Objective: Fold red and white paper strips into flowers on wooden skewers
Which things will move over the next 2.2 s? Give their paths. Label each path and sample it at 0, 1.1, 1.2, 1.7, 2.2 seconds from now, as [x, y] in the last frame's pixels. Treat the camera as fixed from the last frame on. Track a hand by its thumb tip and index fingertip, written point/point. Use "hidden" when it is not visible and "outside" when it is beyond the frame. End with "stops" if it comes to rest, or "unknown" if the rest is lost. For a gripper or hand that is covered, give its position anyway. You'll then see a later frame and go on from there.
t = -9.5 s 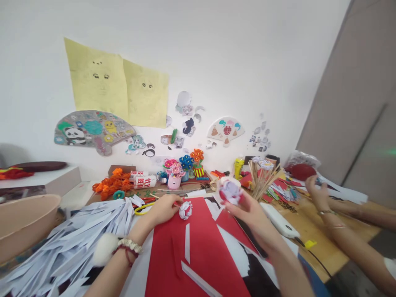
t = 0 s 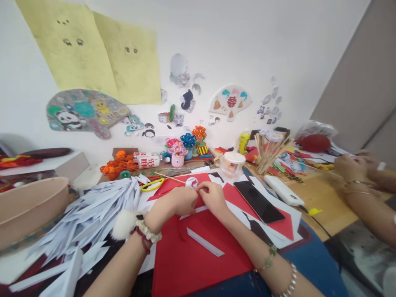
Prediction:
folded white paper strip: [194, 212] [184, 196] [184, 195] [183, 196] [185, 193]
left hand: [190, 211]/[188, 212] [185, 193]/[185, 200] [187, 194]/[186, 200] [191, 197]/[184, 198] [192, 195]/[184, 197]
right hand: [202, 192]/[195, 192] [189, 188]/[191, 191] [190, 187]/[191, 191] [189, 186]/[188, 187] [191, 188]/[187, 184]

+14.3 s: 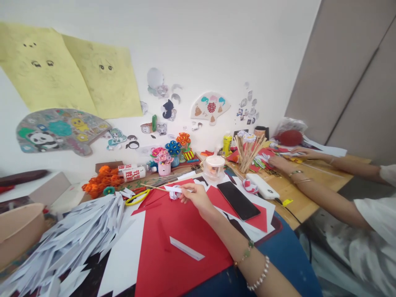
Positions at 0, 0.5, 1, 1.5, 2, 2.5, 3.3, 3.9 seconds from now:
folded white paper strip: [175, 190] [175, 197] [176, 192] [176, 194] [183, 185] [184, 185] [183, 193] [183, 193]

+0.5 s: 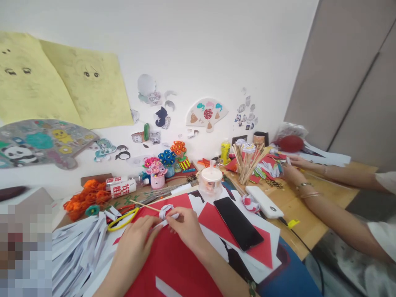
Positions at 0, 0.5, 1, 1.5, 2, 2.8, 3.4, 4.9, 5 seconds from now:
folded white paper strip: [166, 222] [166, 216] [167, 220] [175, 208] [176, 208] [174, 217] [174, 218] stops
folded white paper strip: [168, 290] [168, 290] [168, 290] [168, 290] [168, 290] [168, 290] outside [173, 271] [173, 270]
left hand: [160, 223]/[161, 224] [158, 227]/[161, 227] [164, 226]/[166, 230] [155, 230]/[156, 228] [157, 237]/[157, 244] [161, 239]/[162, 249] [164, 270]/[165, 271] [162, 281]/[164, 275] [162, 279]/[164, 274]
right hand: [164, 218]/[165, 220] [165, 212]/[165, 209] [167, 218]/[167, 221] [174, 207]/[171, 207] [174, 207]/[172, 205] [169, 215]/[167, 216] [169, 213]/[171, 217] [165, 218]/[170, 223] [165, 218]/[170, 223]

